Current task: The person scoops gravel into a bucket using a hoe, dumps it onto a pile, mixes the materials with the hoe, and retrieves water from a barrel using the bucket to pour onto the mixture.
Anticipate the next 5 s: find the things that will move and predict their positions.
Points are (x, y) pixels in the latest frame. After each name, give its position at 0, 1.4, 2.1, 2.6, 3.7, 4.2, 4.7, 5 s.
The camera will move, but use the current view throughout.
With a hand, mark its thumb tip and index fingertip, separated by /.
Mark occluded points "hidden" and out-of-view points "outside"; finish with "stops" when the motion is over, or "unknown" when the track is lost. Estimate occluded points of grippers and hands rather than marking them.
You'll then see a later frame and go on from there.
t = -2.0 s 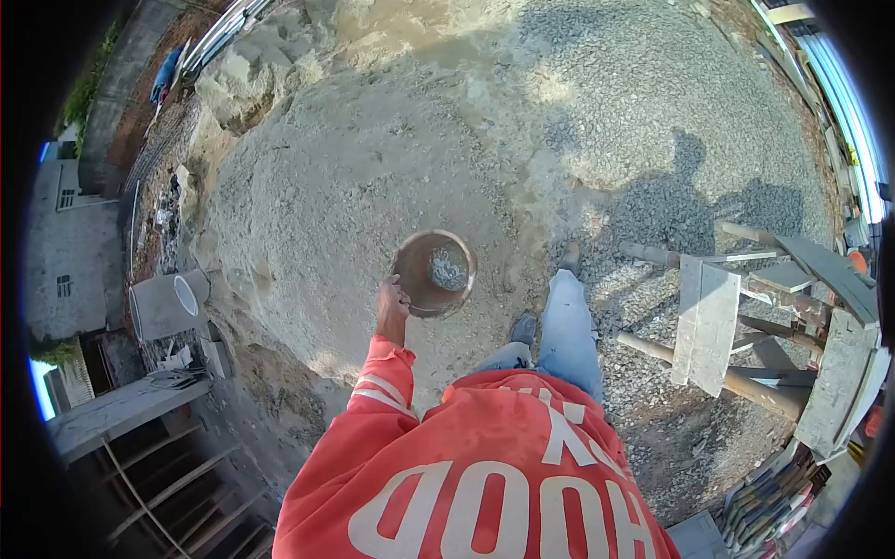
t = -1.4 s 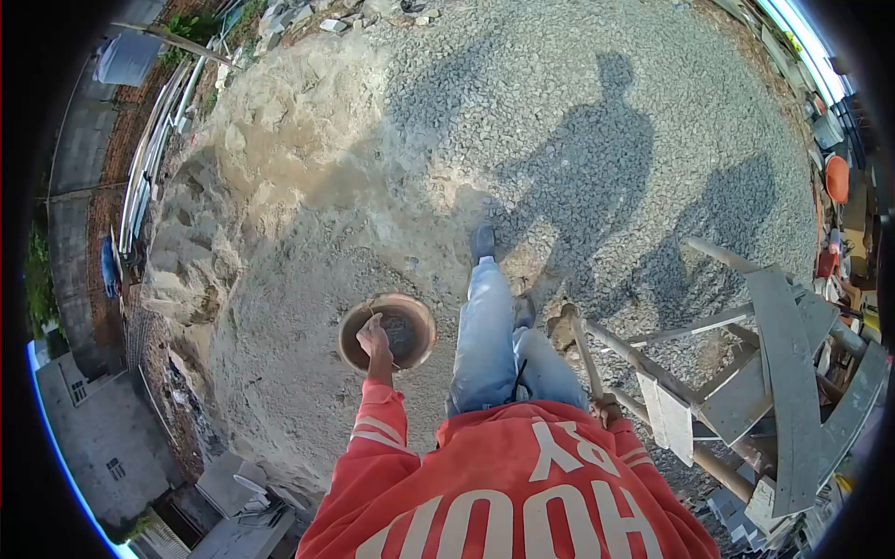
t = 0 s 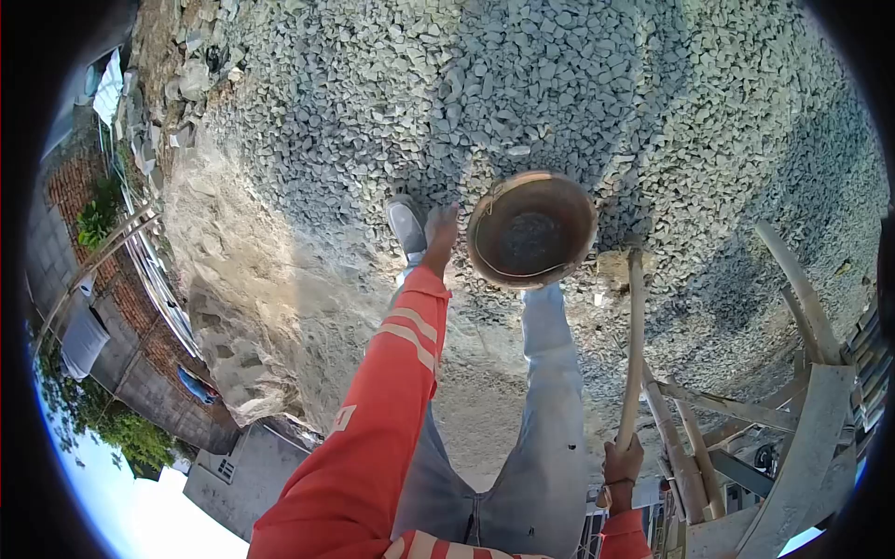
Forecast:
wooden-handled hoe: (635, 335) (514, 210) outside (501, 123) (537, 66) (518, 248) outside (472, 59)
left hand: (454, 205)/(446, 207) (541, 235)/(530, 228) outside (524, 143)/(496, 125) (554, 71)/(533, 64) (544, 271)/(531, 258) outside (491, 70)/(458, 53)
right hand: (606, 444)/(617, 442) (521, 397)/(536, 388) (406, 104)/(422, 86) (497, 333)/(515, 314) (508, 255)/(529, 230) (524, 424)/(534, 410) (458, 60)/(477, 39) (460, 256)/(471, 237)

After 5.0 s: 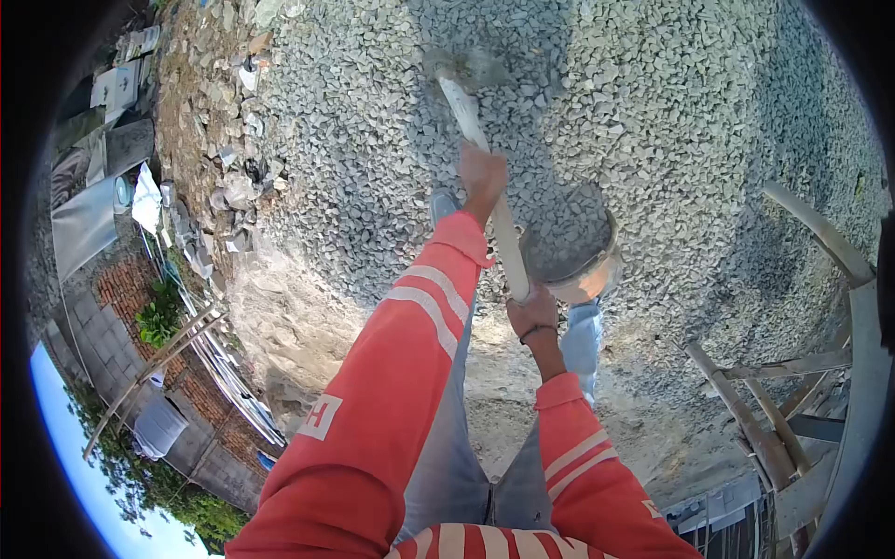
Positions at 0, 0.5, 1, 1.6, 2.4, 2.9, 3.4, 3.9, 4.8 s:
orange plastic bucket: (572, 252) (572, 252) (572, 252) (572, 252) (591, 276) (590, 313) (617, 416) (695, 487) (724, 502)
wooden-handled hoe: (480, 151) (564, 314) (565, 113) (567, 316) (650, 403) (539, 469) (516, 475) (592, 483) (636, 511)
left hand: (496, 154)/(468, 146) (591, 330)/(576, 319) (591, 92)/(573, 85) (611, 334)/(596, 313) (556, 271)/(547, 262) (565, 333)/(561, 322) (628, 434)/(624, 423) (706, 492)/(705, 491) (729, 514)/(729, 516)
right hand: (512, 299)/(517, 284) (602, 441)/(609, 431) (584, 248)/(595, 227) (605, 440)/(608, 433) (626, 496)/(627, 490) (509, 521)/(507, 521) (498, 526)/(497, 530) (583, 535)/(576, 532) (640, 547)/(639, 548)

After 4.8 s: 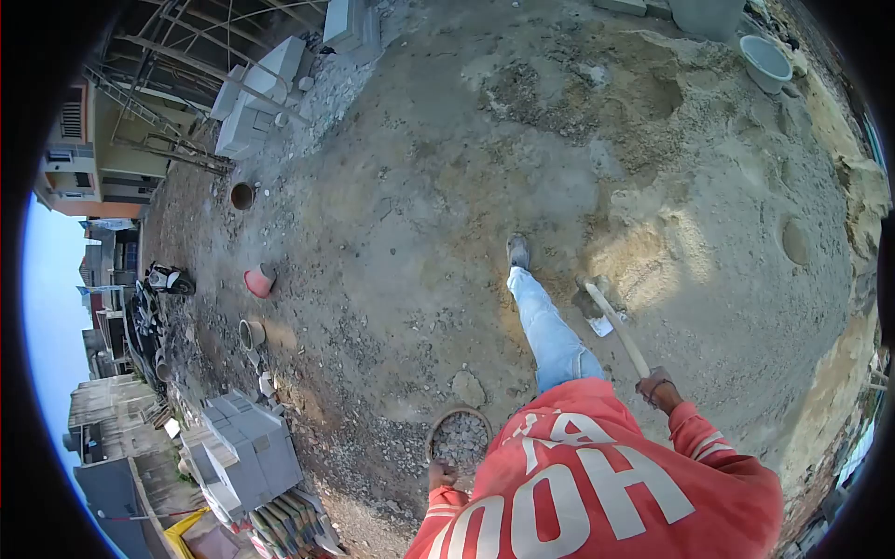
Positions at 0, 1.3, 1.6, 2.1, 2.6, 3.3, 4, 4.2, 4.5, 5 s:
orange plastic bucket: (459, 442) (452, 89) (449, 89) (444, 87) (497, 64) (513, 30) (474, 28) (475, 64) (479, 49) (466, 86)
wooden-handled hoe: (615, 324) (578, 186) (560, 159) (560, 159) (560, 159) (560, 159) (560, 159) (560, 159) (560, 159) (560, 192)
left hand: (440, 458)/(439, 461) (453, 94)/(453, 96) (443, 94)/(447, 98) (426, 149)/(438, 154) (478, 91)/(493, 89) (481, 29)/(484, 41) (435, 63)/(436, 74) (447, 71)/(457, 76) (463, 54)/(466, 56) (436, 81)/(437, 85)
right hand: (638, 387)/(643, 391) (571, 175)/(581, 171) (461, 108)/(474, 99) (432, 92)/(441, 91) (483, 33)/(495, 31) (549, 30)/(545, 37) (480, 28)/(488, 36) (450, 74)/(454, 76) (508, 87)/(518, 83) (538, 196)/(541, 206)

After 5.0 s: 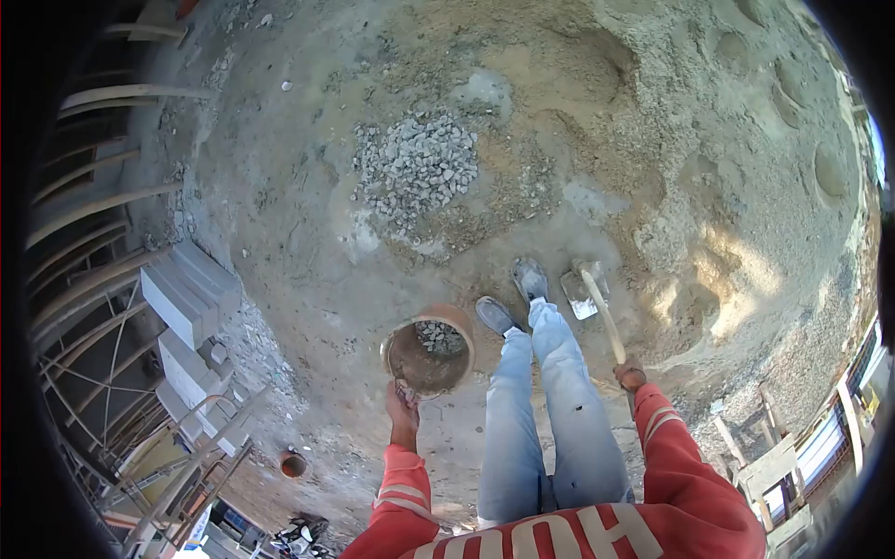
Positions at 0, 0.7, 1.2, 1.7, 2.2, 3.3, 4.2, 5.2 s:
orange plastic bucket: (428, 351) (447, 399) (717, 359) (798, 373) (818, 346) (827, 377) (797, 368) (806, 376)
wooden-handled hoe: (603, 310) (576, 468) (661, 456) (714, 441) (748, 429) (781, 400) (782, 404) (783, 396)
left hand: (391, 379)/(400, 385) (417, 383)/(427, 404) (747, 359)/(744, 382) (823, 370)/(823, 378) (831, 337)/(832, 344) (835, 373)/(834, 375) (805, 367)/(804, 366) (796, 394)/(795, 388)
right hand: (612, 369)/(618, 369) (555, 507)/(550, 509) (595, 495)/(594, 498) (701, 502)/(701, 505) (758, 448)/(756, 448) (800, 407)/(795, 412) stops

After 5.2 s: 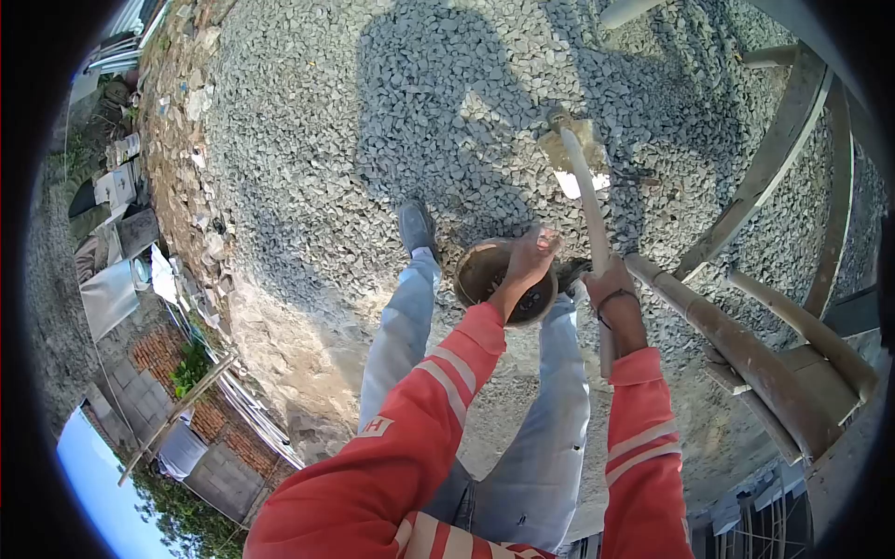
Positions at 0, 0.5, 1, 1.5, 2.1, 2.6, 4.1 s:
orange plastic bucket: (503, 282) (516, 262) (517, 251) (494, 235) (494, 235) (504, 269) (502, 240)
wooden-handled hoe: (590, 210) (585, 194) (562, 193) (412, 83) (427, 99) (440, 136) (438, 119)
left hand: (560, 245)/(547, 234) (510, 294)/(517, 285) (550, 246)/(563, 250) (420, 54)/(417, 59) (441, 84)/(438, 90) (446, 99)/(443, 103) (449, 103)/(442, 105)
right hand: (584, 275)/(606, 265) (582, 271)/(601, 264) (555, 293)/(577, 277) (421, 271)/(439, 248) (458, 212)/(472, 198) (545, 280)/(535, 296) (462, 221)/(485, 205)

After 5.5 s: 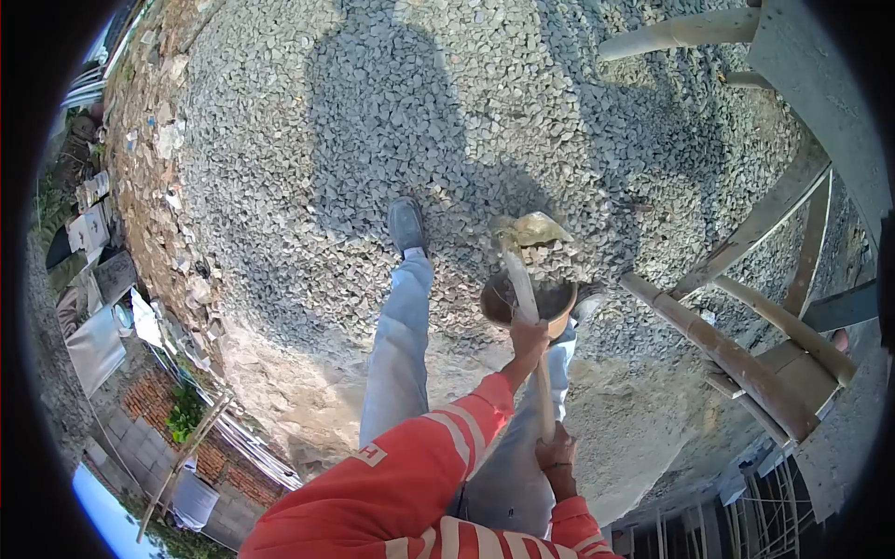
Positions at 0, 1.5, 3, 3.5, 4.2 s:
wooden-handled hoe: (527, 310) (520, 272) (492, 154) (463, 208) (573, 355)
left hand: (542, 315)/(535, 314) (546, 291)/(521, 278) (507, 130)/(490, 123) (471, 189)/(466, 193) (597, 359)/(578, 351)
right hand: (541, 440)/(551, 423) (561, 417)/(568, 403) (529, 292)/(543, 266) (510, 322)/(514, 304) (613, 443)/(620, 433)

